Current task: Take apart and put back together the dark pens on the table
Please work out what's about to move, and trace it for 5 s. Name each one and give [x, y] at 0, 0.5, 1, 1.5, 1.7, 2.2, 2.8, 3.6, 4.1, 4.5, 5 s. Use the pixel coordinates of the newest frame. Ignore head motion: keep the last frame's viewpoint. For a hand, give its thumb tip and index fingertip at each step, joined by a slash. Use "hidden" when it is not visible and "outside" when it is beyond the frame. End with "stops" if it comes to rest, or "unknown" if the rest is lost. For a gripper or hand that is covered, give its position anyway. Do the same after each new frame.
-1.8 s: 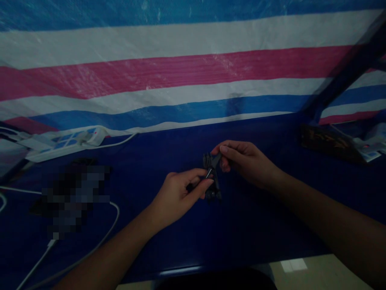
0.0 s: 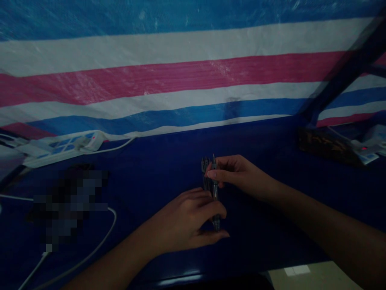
dark pen with grey grip: [215, 193] [206, 189] [193, 184] [192, 182] [190, 179] [174, 174] [174, 175] [174, 175] hidden hidden hidden
dark pen with grey grip: hidden hidden [211, 178] [212, 173] [216, 171] [215, 171] [218, 173] [222, 179] [206, 170] [202, 166] [202, 165]
dark pen with grey grip: [208, 179] [208, 179] [208, 179] [201, 174] [197, 175] [179, 173] [180, 170] [180, 170] [180, 170] [180, 170] hidden
dark pen with grey grip: [204, 176] [204, 176] [204, 176] [196, 175] [193, 176] [176, 169] [175, 171] [175, 171] [175, 171] [175, 171] hidden
left hand: [229, 233]/[222, 221] [218, 224]/[213, 208] [206, 218]/[199, 208] [205, 196]/[204, 190] [202, 192]/[201, 187] [185, 184]/[182, 181] [210, 184]/[205, 189] [208, 186]/[194, 213] [201, 176]/[199, 186] [198, 174]/[203, 168] [195, 173]/[198, 171]
right hand: [205, 174]/[208, 178] [205, 171]/[205, 170] [209, 187]/[209, 187] [212, 185]/[215, 186] [217, 182]/[216, 179] [206, 176]/[210, 169] [211, 155]/[221, 174] [214, 182]/[236, 184] [215, 168]/[214, 158] [216, 158]/[216, 155] [217, 161]/[218, 157]

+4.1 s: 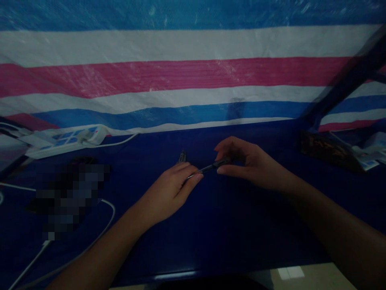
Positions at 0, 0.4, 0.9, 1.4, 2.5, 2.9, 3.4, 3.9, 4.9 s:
dark pen with grey grip: [208, 168] [204, 164] [204, 163] [204, 158] [203, 163] [204, 162] [206, 163] [206, 166] [217, 183]
left hand: [202, 174]/[201, 184] [200, 172]/[204, 166] [197, 170]/[200, 169] [194, 166]/[197, 165] [197, 170]/[200, 167] [197, 170]/[200, 168] [198, 170]/[201, 167] [201, 172]/[202, 168] [226, 222]/[226, 204]
right hand: [217, 166]/[217, 157] [219, 156]/[219, 154] [219, 159]/[220, 156] [222, 152]/[227, 147] [219, 157]/[222, 152] [218, 157]/[223, 160] [221, 152]/[225, 157] [219, 148]/[234, 168] [211, 162]/[212, 167]

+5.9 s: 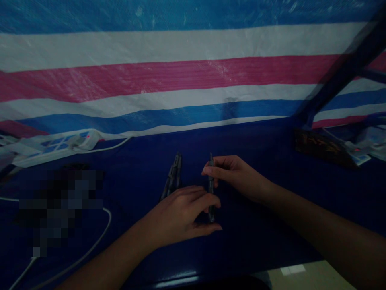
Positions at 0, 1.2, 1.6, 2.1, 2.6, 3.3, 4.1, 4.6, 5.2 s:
dark pen with grey grip: [211, 187] [211, 186] [211, 186] [219, 172] [227, 174] stops
dark pen with grey grip: [179, 174] [179, 174] [179, 174] [179, 174] [180, 170] [214, 180] [208, 187] [200, 176] [198, 173]
left hand: [223, 225]/[217, 209] [218, 224]/[213, 210] [218, 225]/[214, 209] [216, 206]/[207, 189] [187, 177]/[176, 181] [202, 185]/[209, 185] [209, 193]/[193, 208] [198, 181]/[197, 185] [197, 177]/[197, 179]
right hand: [201, 169]/[206, 177] [201, 170]/[209, 180] [200, 172]/[210, 181] [206, 161]/[220, 172] [214, 159]/[225, 164] [207, 162]/[232, 181] [213, 194]/[221, 185] [211, 168]/[211, 163] [213, 163]/[213, 157]

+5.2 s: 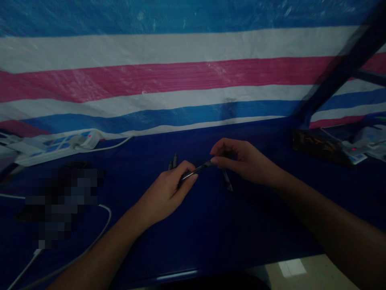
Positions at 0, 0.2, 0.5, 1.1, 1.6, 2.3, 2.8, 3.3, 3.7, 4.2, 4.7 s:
dark pen with grey grip: [197, 170] [197, 165] [199, 159] [197, 166] [196, 166] [197, 170] [200, 169] [198, 167] [217, 182] stops
left hand: [196, 175]/[196, 178] [194, 171]/[196, 175] [192, 170]/[195, 171] [194, 173]/[196, 174] [195, 173]/[196, 172] [198, 175]/[197, 173] [200, 178]/[200, 171] [198, 173]/[199, 168] [225, 227]/[225, 210] [221, 221]/[225, 207] [223, 221]/[225, 204]
right hand: [211, 161]/[211, 156] [213, 158]/[216, 150] [222, 138]/[223, 134] [213, 153]/[214, 146] [209, 160]/[215, 159] [210, 159]/[219, 163] [209, 150]/[219, 158] [211, 147]/[224, 157] [208, 149]/[222, 157] [205, 156]/[219, 161] [201, 160]/[217, 163]

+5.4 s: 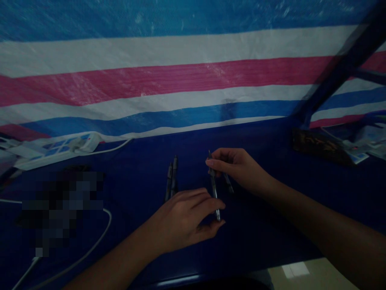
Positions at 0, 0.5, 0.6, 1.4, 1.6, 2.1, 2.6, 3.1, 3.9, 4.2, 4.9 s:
dark pen with grey grip: [214, 186] [213, 184] [214, 186] [221, 179] stops
dark pen with grey grip: [174, 177] [174, 177] [174, 177] [174, 177] [175, 171] [184, 170] [216, 181] [215, 175] [198, 168] stops
left hand: [222, 216]/[224, 208] [220, 215]/[222, 205] [223, 223]/[225, 202] [184, 177]/[172, 180] [182, 177]/[171, 182] [187, 174]/[180, 180] [212, 195]/[207, 205] [207, 184]/[210, 208] [195, 174]/[200, 182] [196, 175]/[195, 183] [191, 172]/[190, 180]
right hand: [202, 162]/[210, 167] [206, 161]/[205, 167] [205, 161]/[205, 166] [212, 161]/[209, 145] [204, 177]/[202, 169] [199, 180]/[207, 181] [204, 162]/[225, 181] [204, 171]/[223, 178] [212, 152]/[211, 154] [211, 152]/[214, 160] [211, 151]/[218, 160]

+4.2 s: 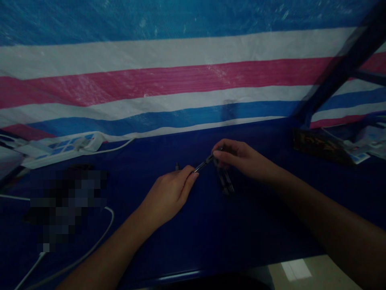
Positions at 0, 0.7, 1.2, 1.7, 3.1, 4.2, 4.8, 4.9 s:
dark pen with grey grip: [201, 166] [198, 166] [199, 163] [202, 159] [207, 171] [210, 169] [211, 184] [211, 184]
left hand: [197, 174]/[196, 181] [192, 171]/[191, 179] [193, 170]/[193, 177] [194, 171]/[196, 174] [201, 178]/[201, 185] [206, 181]/[203, 183] [223, 219]/[208, 218] [222, 224]/[212, 218]
right hand: [211, 152]/[214, 159] [212, 150]/[218, 159] [214, 152]/[217, 151] [226, 133]/[226, 130] [212, 149]/[223, 166] [206, 153]/[210, 154] [203, 162]/[202, 161] [203, 162]/[202, 161]

